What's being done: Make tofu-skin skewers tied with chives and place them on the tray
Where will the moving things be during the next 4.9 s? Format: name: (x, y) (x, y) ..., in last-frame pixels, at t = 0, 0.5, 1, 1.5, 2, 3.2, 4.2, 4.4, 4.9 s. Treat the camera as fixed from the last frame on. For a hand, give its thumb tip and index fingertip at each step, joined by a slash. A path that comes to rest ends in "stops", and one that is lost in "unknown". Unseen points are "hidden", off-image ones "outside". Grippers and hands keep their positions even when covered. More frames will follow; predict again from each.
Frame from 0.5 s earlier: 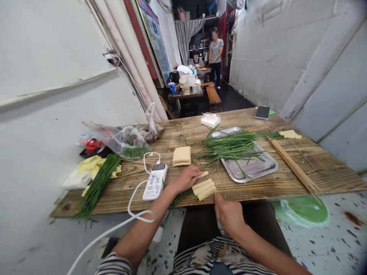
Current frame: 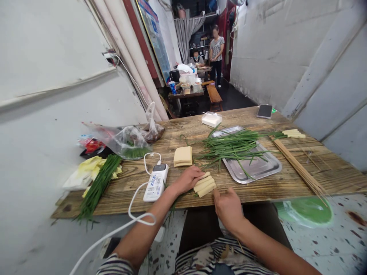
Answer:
left hand: (204, 177)/(208, 177) (204, 184)/(203, 170) (203, 190)/(201, 178) (202, 192)/(201, 182) (203, 192)/(202, 182) (203, 192)/(202, 180) (206, 194)/(204, 182) (205, 193)/(203, 177) (203, 192)/(202, 180)
right hand: (219, 194)/(216, 199) (219, 193)/(216, 197) (220, 190)/(218, 192) (261, 175)/(260, 179) (315, 175)/(313, 180) outside (245, 234)/(231, 219) (237, 227)/(226, 215) (236, 223)/(225, 212)

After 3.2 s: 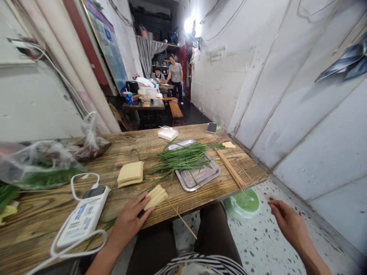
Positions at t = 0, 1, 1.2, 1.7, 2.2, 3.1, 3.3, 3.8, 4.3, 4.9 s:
bamboo skewer: hidden (170, 218) (169, 218) (169, 217) (169, 203) (153, 212) stops
left hand: (152, 208)/(152, 196) (152, 209)/(151, 196) (155, 208)/(153, 192) (151, 208)/(151, 196) (150, 203)/(151, 200) (151, 200)/(151, 200) (149, 200)/(151, 200) (151, 200)/(152, 204) (150, 205)/(150, 207) (144, 209)/(151, 205)
right hand: (269, 205)/(266, 205) (188, 237)/(177, 227) (183, 234)/(174, 225) (182, 231)/(174, 223) (178, 204)/(171, 203) (158, 203)/(160, 204) (159, 203)/(159, 204) (159, 203)/(158, 204) stops

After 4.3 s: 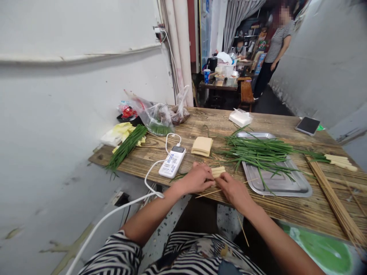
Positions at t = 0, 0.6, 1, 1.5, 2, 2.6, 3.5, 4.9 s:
bamboo skewer: (218, 191) (217, 191) (217, 192) (217, 191) (239, 227) (228, 205) (224, 202) (222, 196)
left hand: (214, 183)/(213, 184) (208, 183)/(214, 183) (213, 182)/(212, 182) (214, 183)/(216, 175) stops
right hand: (220, 185)/(216, 181) (219, 183)/(218, 182) (218, 183)/(218, 182) (220, 182)/(217, 180) (237, 238)/(227, 245) (234, 218)/(227, 203) (232, 219)/(226, 206) (230, 215)/(222, 200)

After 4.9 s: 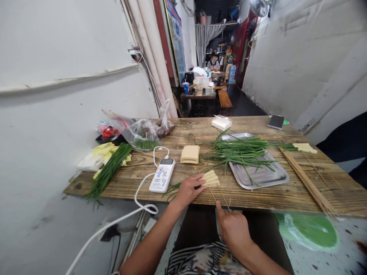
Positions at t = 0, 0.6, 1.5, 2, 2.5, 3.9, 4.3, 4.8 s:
skewer of tofu-skin chive rolls: (210, 180) (210, 179) (210, 179) (210, 179) (210, 177) (211, 177) (208, 178) (220, 180)
bamboo skewer: (215, 199) (212, 196) (209, 190) hidden hidden (217, 199) (216, 201) (233, 200)
left hand: (205, 187)/(207, 182) (205, 186)/(207, 181) (205, 186)/(206, 181) (205, 185)/(206, 181) (205, 186)/(207, 180) (206, 186)/(210, 173) (202, 189)/(205, 176) (199, 192)/(197, 176)
right hand: (226, 216)/(217, 203) (222, 213)/(215, 199) (216, 204)/(211, 194) unknown

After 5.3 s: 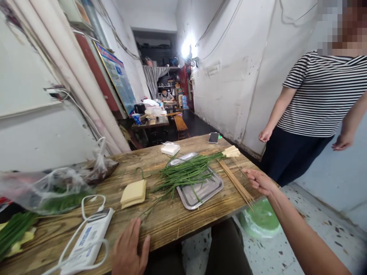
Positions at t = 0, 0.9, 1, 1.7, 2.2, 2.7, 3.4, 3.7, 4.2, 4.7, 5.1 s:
square tofu-skin sheet: hidden (131, 190) (131, 190) (130, 180) (150, 221) (153, 218) (151, 216) stops
small bunch of chives: hidden hidden hidden hidden hidden hidden hidden hidden (194, 167) (175, 154) (182, 172)
left hand: (147, 237)/(140, 219) (148, 234)/(152, 223) (144, 231)/(150, 222) (130, 225)/(136, 215) (145, 245)/(149, 229) (156, 239)/(156, 219) (174, 208)/(179, 200) (188, 178)/(192, 173) (199, 163)/(202, 168) (180, 150)/(184, 149) (188, 167)/(192, 167)
right hand: (245, 170)/(243, 173) (168, 198)/(168, 200) (143, 200)/(141, 198) (139, 174)/(139, 180) (163, 236)/(155, 239) (187, 189)/(184, 193) (205, 168)/(204, 169) (204, 164)/(207, 166) (209, 161)/(205, 160) (204, 173)/(202, 174) (195, 176)/(195, 178)

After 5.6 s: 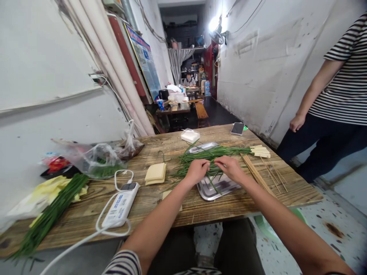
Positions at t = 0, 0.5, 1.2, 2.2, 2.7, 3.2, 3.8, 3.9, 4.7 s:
small bunch of chives: (208, 166) (211, 167) (209, 170) (206, 170) (199, 168) (195, 178) (197, 185) (196, 186) (184, 177)
left hand: (208, 164)/(210, 171) (211, 167)/(214, 170) (211, 170)/(214, 174) (207, 171)/(211, 178) (201, 168)/(206, 167) (202, 168)/(202, 172) (205, 176)/(202, 185) (205, 177)/(201, 188) (192, 164)/(196, 170)
right hand: (216, 162)/(213, 163) (218, 164)/(215, 158) (212, 167)/(214, 170) (214, 169)/(207, 166) (219, 167)/(215, 166) (212, 183)/(203, 178) (208, 186)/(198, 178) (207, 184)/(200, 177) (216, 174)/(217, 176)

